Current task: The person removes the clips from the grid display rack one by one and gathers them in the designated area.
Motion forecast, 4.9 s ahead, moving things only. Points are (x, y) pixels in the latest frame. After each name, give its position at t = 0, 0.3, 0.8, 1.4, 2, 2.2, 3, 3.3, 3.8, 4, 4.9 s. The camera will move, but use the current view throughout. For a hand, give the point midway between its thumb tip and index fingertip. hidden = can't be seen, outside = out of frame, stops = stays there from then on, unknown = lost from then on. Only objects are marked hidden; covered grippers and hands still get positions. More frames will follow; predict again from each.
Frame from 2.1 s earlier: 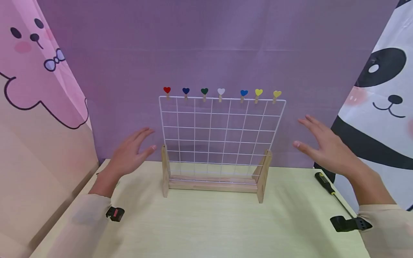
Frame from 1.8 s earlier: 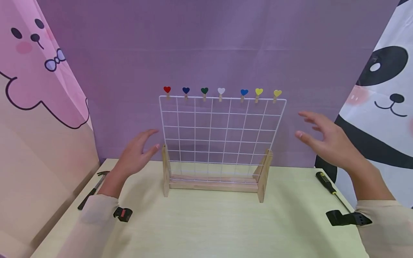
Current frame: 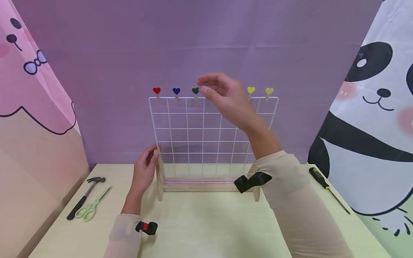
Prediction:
red heart clip: (157, 92) (157, 92) (157, 92) (157, 92) (157, 92) (157, 92) (163, 75) (180, 70) (218, 78) (232, 84) (272, 135)
right hand: (209, 87) (193, 82) (173, 81) (167, 88) (166, 92) (167, 91) (172, 77) (189, 72) (226, 80) (237, 86) (277, 135)

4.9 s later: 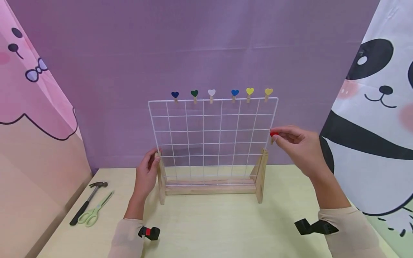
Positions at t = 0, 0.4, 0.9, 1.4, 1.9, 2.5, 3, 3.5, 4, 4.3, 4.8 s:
red heart clip: (273, 135) (280, 158) (283, 173) (281, 186) (274, 192) stops
right hand: (278, 135) (284, 158) (287, 172) (284, 181) (277, 190) (278, 190) (278, 189) (284, 175) (289, 145) (284, 127) (270, 108)

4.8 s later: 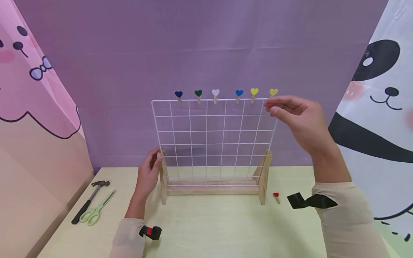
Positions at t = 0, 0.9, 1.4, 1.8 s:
right hand: (275, 109) (230, 88) (212, 82) (203, 79)

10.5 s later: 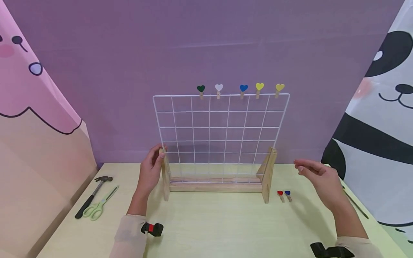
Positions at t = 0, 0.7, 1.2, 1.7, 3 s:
right hand: (301, 164) (292, 130) (278, 111) (256, 90) (214, 78)

